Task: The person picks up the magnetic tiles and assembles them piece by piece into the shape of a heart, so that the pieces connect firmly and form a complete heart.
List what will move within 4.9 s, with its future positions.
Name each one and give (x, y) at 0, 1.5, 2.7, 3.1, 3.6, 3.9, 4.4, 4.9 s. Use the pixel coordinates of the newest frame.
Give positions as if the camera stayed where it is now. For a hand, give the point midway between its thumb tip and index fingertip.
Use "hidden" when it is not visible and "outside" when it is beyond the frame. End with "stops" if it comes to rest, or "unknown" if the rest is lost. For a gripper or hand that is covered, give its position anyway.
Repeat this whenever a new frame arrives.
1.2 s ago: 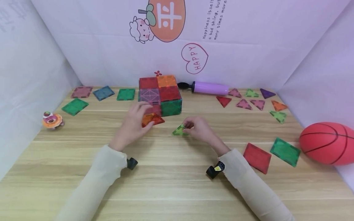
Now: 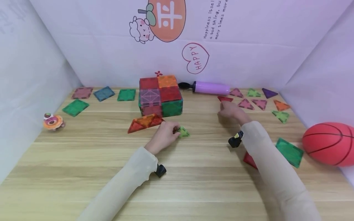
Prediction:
red triangle tile: (225, 99) (226, 114) (191, 129) stops
pink triangle tile: (245, 104) (245, 104) (245, 104) (243, 106) (241, 107) (239, 108) (234, 109) (207, 128)
right hand: (224, 110) (230, 116) (199, 125) (233, 108) (242, 112) (243, 112) (236, 107) (209, 128)

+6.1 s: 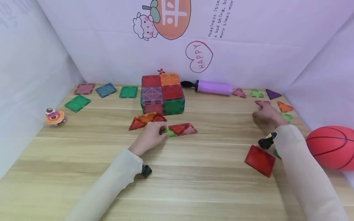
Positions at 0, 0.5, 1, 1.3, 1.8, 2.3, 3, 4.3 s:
light green triangle tile: (169, 132) (144, 133) (144, 133) (144, 133) (148, 134) (141, 135) stops
red triangle tile: (179, 129) (154, 128) (153, 128) (153, 128) (156, 127) (152, 128) stops
pink triangle tile: (190, 130) (165, 128) stops
pink triangle tile: (262, 104) (257, 106) (256, 109) (252, 114) (238, 115) (211, 128) (195, 136) (195, 136)
light green triangle tile: (287, 117) (287, 117) (287, 117) (287, 117) (287, 117) (287, 117) (287, 117) (270, 115)
left hand: (171, 134) (145, 135) (146, 134) (146, 130) (155, 122) (185, 131) (195, 138) (194, 138)
right hand: (257, 107) (262, 114) (262, 110) (255, 115) (242, 116) (215, 128) (199, 138) (275, 118)

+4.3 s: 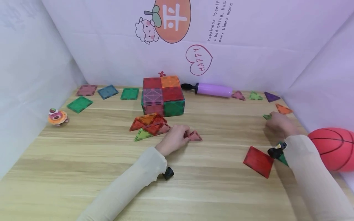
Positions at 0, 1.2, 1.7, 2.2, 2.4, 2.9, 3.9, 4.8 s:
light green triangle tile: (268, 117) (224, 122) (204, 133) stops
orange triangle tile: (283, 109) (283, 109) (283, 109) (283, 109) (283, 109) (276, 106) (250, 116) (236, 122)
left hand: (193, 138) (193, 138) (193, 138) (201, 135) stops
right hand: (273, 120) (229, 119) (210, 133) (210, 133) (216, 123) (273, 111) (251, 119) (238, 116)

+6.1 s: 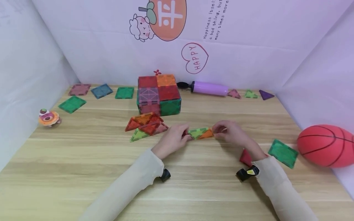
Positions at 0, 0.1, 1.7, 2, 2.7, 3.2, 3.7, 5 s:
pink triangle tile: (186, 134) (181, 136) (188, 123) (187, 119) stops
light green triangle tile: (197, 133) (191, 134) (196, 118) (194, 114) stops
orange triangle tile: (207, 134) (201, 135) (205, 119) (202, 114) stops
pink triangle tile: (234, 94) (234, 94) hidden (233, 109) (233, 111) (229, 115) (219, 124) (188, 140)
left hand: (192, 136) (186, 139) (192, 122) (191, 117) (191, 117) (190, 113) (190, 114) (191, 142)

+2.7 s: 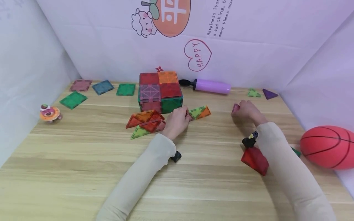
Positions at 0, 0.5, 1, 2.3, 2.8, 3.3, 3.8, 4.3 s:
pink triangle tile: (236, 110) (232, 114) (222, 124) (189, 139) stops
light green triangle tile: (254, 93) (254, 93) (254, 93) (254, 93) (254, 93) (255, 92) (250, 98) (241, 111)
left hand: (192, 115) (192, 112) (191, 113) (192, 141) stops
right hand: (240, 110) (234, 118) (224, 128) (203, 138) (237, 104) (246, 98) (243, 111) (237, 122)

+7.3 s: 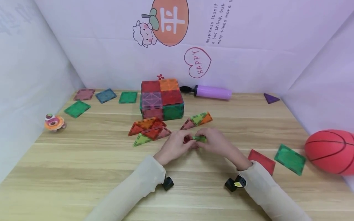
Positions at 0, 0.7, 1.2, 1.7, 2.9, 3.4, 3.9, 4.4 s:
purple triangle tile: (270, 99) (272, 97) (269, 99) (251, 112) (243, 115) (223, 133) (213, 142) (211, 144)
right hand: (199, 143) (257, 100) (258, 111) (245, 127) (246, 113) (229, 132) (217, 143) (213, 142)

